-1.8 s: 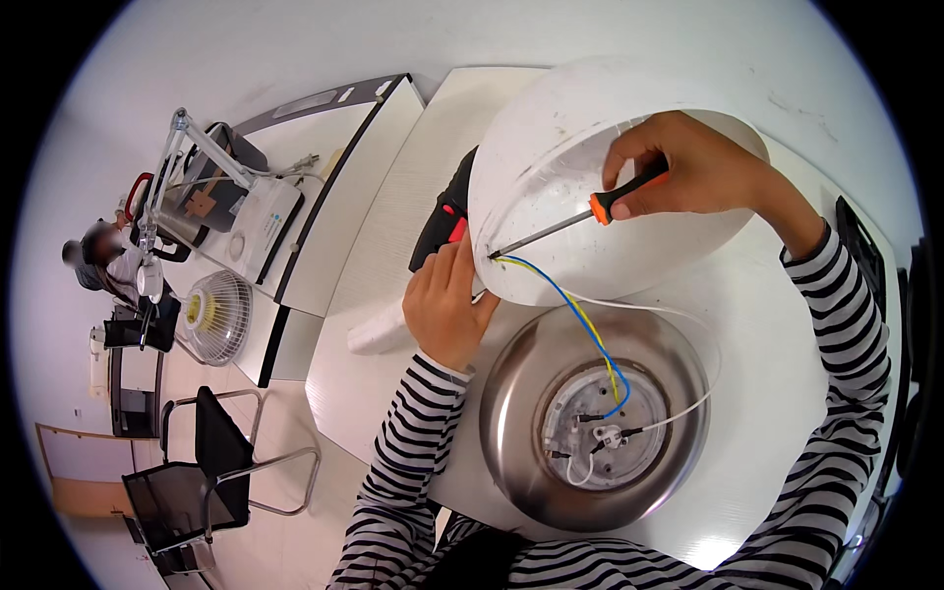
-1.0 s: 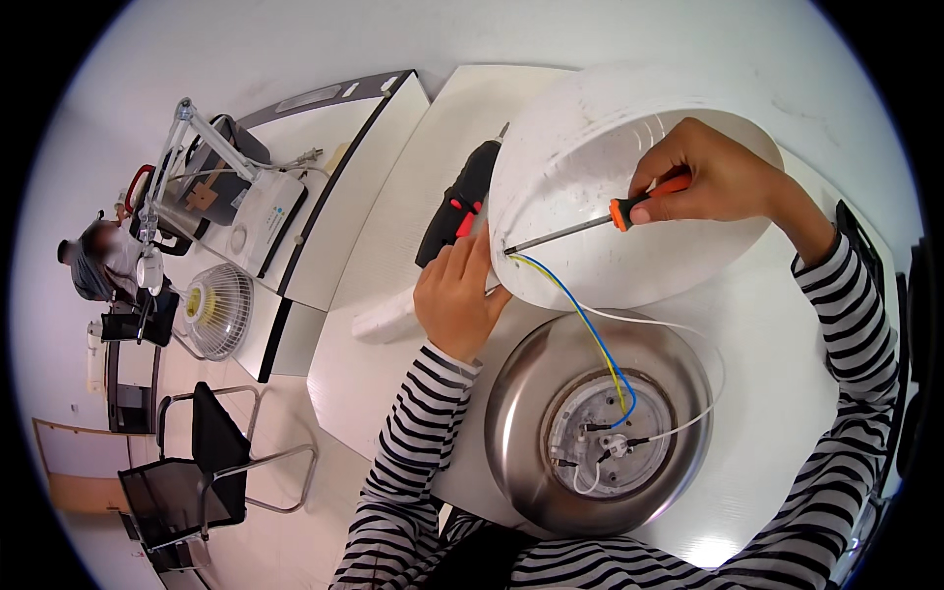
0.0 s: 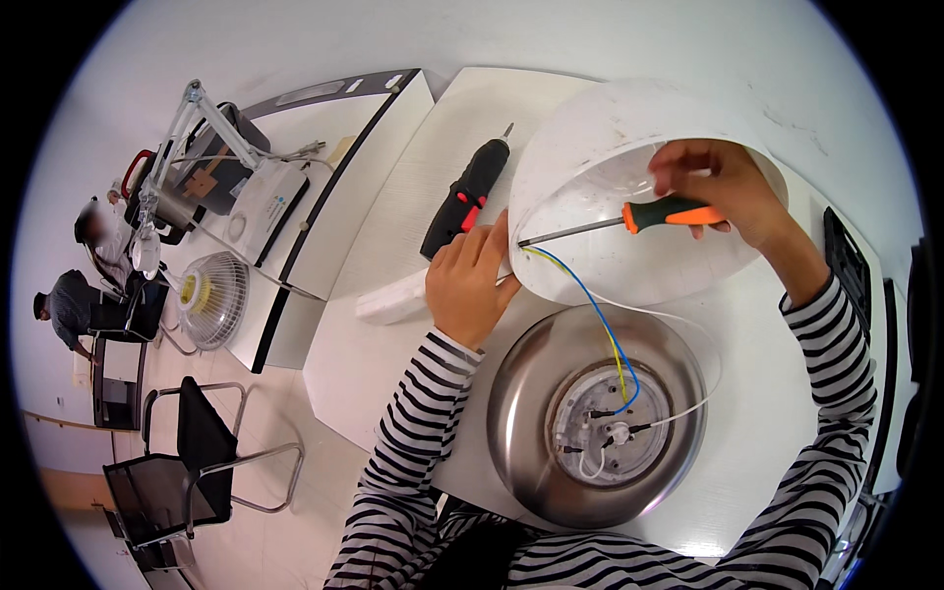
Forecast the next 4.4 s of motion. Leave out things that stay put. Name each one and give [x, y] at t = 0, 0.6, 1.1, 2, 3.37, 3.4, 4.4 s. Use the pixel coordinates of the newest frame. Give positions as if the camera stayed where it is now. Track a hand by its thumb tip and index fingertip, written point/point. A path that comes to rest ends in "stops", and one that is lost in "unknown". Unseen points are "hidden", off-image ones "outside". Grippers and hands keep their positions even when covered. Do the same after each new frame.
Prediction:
orange and black screwdriver: [630, 218] [632, 208] [639, 213] [641, 216] [632, 245] [632, 244] [615, 237]
left hand: [524, 268]/[498, 229] [531, 261]/[508, 223] [523, 259]/[515, 205] [525, 261]/[515, 209] [522, 254]/[505, 212] [521, 255]/[507, 207] [526, 252]/[498, 213]
right hand: [663, 177]/[662, 177] [665, 196]/[679, 183] [664, 176]/[677, 183] [657, 186]/[681, 197] [639, 244]/[649, 267] [638, 249]/[650, 268] [633, 240]/[638, 264]

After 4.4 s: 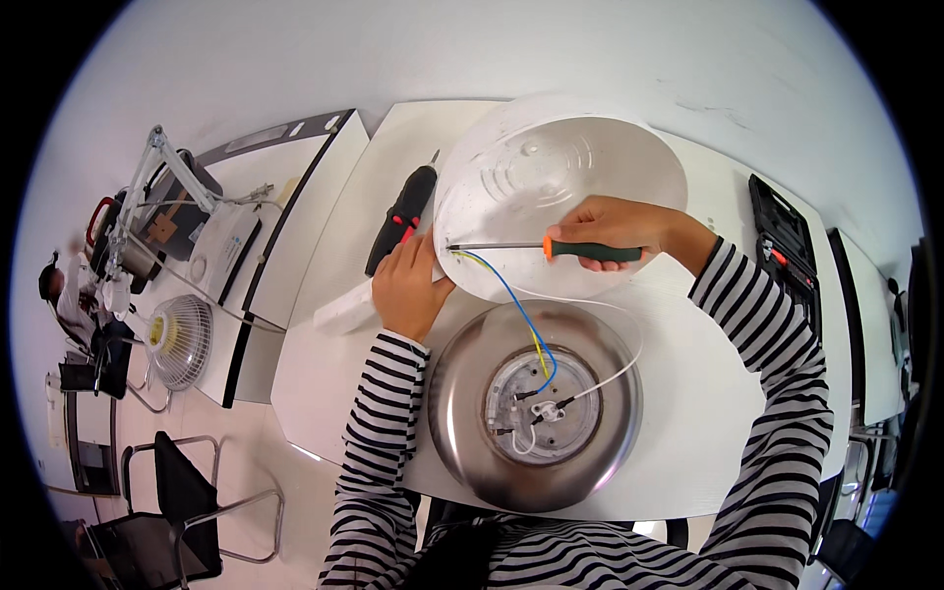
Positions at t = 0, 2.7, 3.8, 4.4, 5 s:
orange and black screwdriver: [549, 248] [692, 319] [704, 328] stops
left hand: [460, 269]/[429, 236] outside [421, 460]/[409, 434] [392, 463]/[377, 434] [412, 457]/[406, 433]
right hand: [553, 241]/[563, 264] [690, 337]/[697, 322] [776, 283]/[783, 283] [781, 276]/[778, 279] [718, 348]/[713, 301]

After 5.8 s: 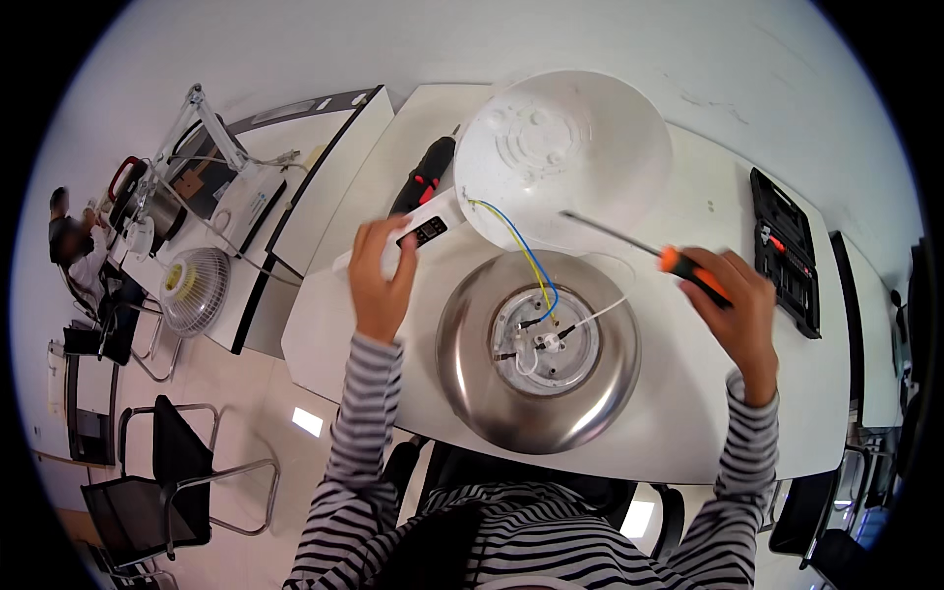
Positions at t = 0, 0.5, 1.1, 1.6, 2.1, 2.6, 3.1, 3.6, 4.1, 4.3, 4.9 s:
orange and black screwdriver: [668, 260] [549, 179] [556, 181] [553, 180] [552, 167] [550, 165] stops
left hand: [407, 241]/[404, 226] [454, 229]/[436, 198] [452, 241]/[430, 205] [458, 233]/[436, 201] stops
right hand: [687, 279]/[694, 249] [589, 187]/[586, 169] [595, 188]/[592, 170] [586, 176]/[590, 166] [602, 134]/[602, 142] [605, 136]/[605, 125] [617, 151]/[602, 131] [611, 150]/[603, 145] [609, 145]/[609, 148] [606, 141]/[611, 154] [623, 139]/[606, 138]

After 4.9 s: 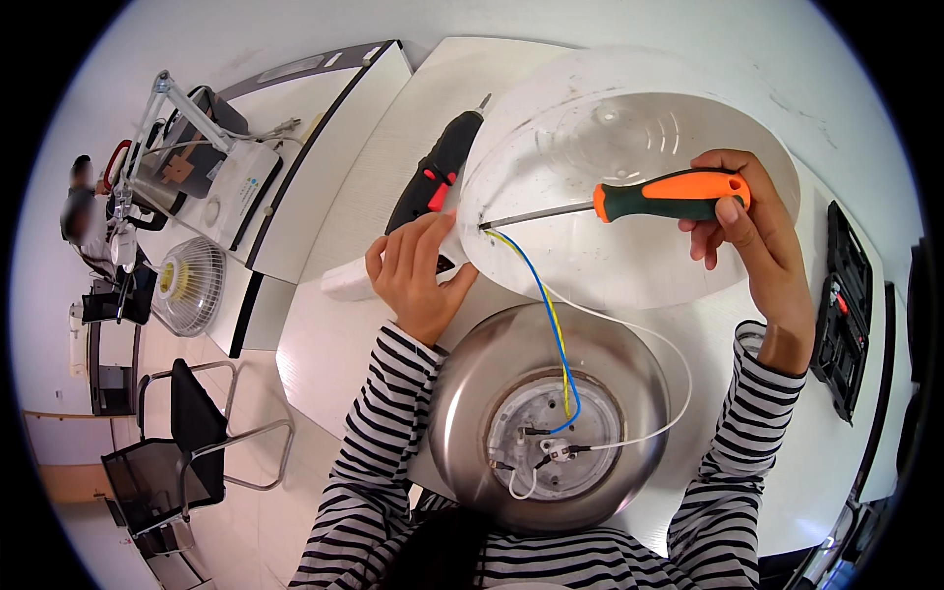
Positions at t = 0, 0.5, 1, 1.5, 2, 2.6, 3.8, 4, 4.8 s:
orange and black screwdriver: [600, 202] [606, 208] [603, 205] [600, 211] [602, 218] [607, 220] [622, 223] [611, 203] [611, 199]
right hand: [726, 186]/[696, 168] [703, 172]/[696, 198] [697, 206]/[702, 175] [690, 209]/[698, 190] [695, 236]/[694, 198] [696, 188]/[697, 216] [713, 261]/[709, 235] [706, 236]/[701, 201] [693, 219]/[690, 176]

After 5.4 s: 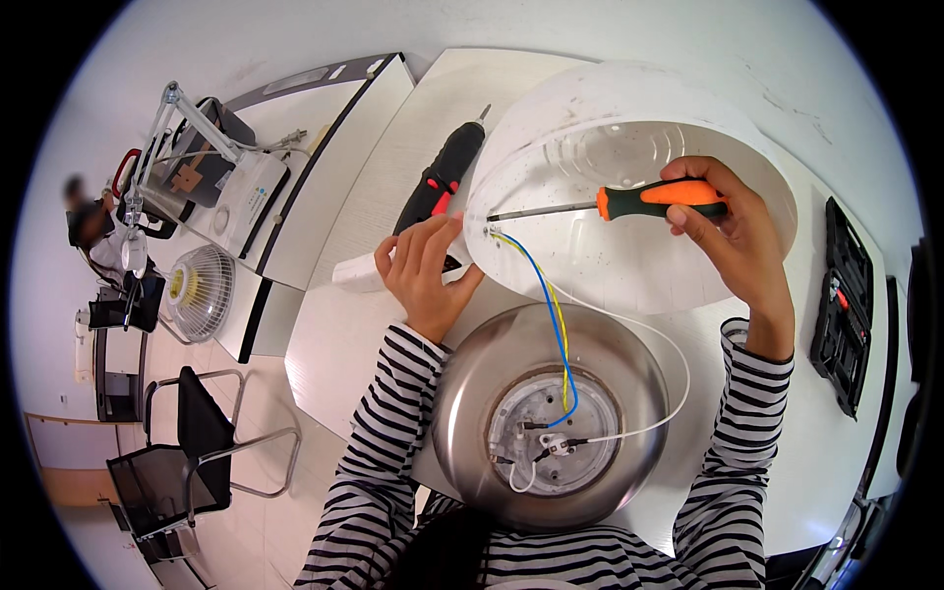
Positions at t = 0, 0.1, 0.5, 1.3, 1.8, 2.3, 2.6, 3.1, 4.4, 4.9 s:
orange and black screwdriver: [603, 204] [604, 203] [602, 204] [610, 218] [607, 203] [606, 221] [607, 213] [613, 231] [614, 253] [613, 258]
right hand: [672, 208]/[669, 174] [670, 206]/[667, 175] [669, 209]/[667, 187] [634, 213]/[628, 200] [625, 203]/[629, 188] [618, 231]/[626, 220] [645, 219]/[631, 187] [627, 250]/[632, 230] [629, 270]/[637, 256] [631, 275]/[637, 258]

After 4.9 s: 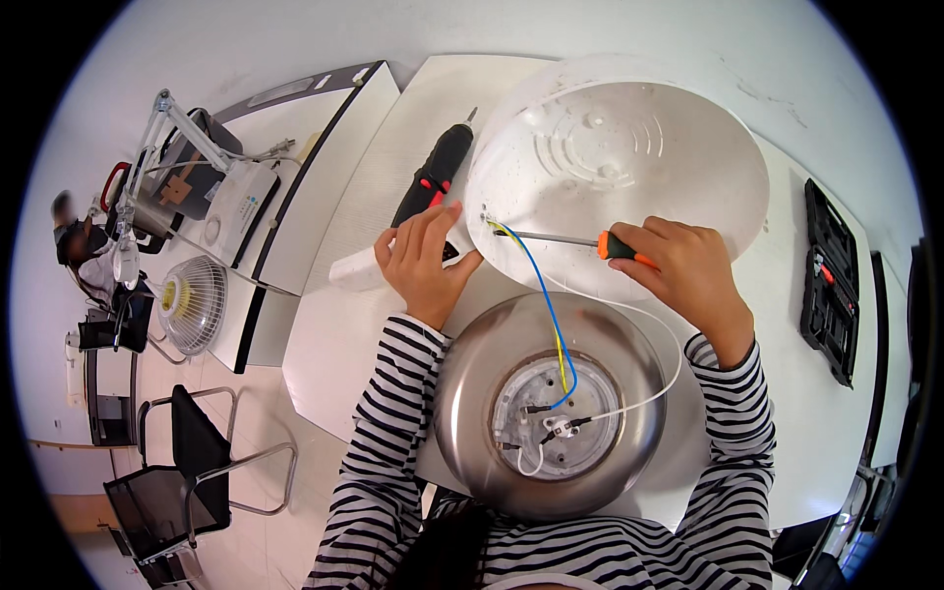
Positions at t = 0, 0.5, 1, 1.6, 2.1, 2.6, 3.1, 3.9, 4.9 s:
orange and black screwdriver: [603, 245] [605, 242] [605, 220] [606, 228] [602, 209] [600, 204] [610, 214] [609, 237] [616, 235]
white plastic cooker shell with handle: [612, 178] [615, 179] [617, 179] [619, 179] [620, 182] [616, 181] [622, 181] [626, 186] [632, 189]
right hand: [621, 259]/[626, 244] [628, 248]/[627, 233] [641, 219]/[627, 201] [619, 246]/[623, 219] [613, 224]/[621, 201] [603, 213]/[621, 216] [606, 208]/[633, 235] [637, 251]/[620, 215] [652, 242]/[638, 219]

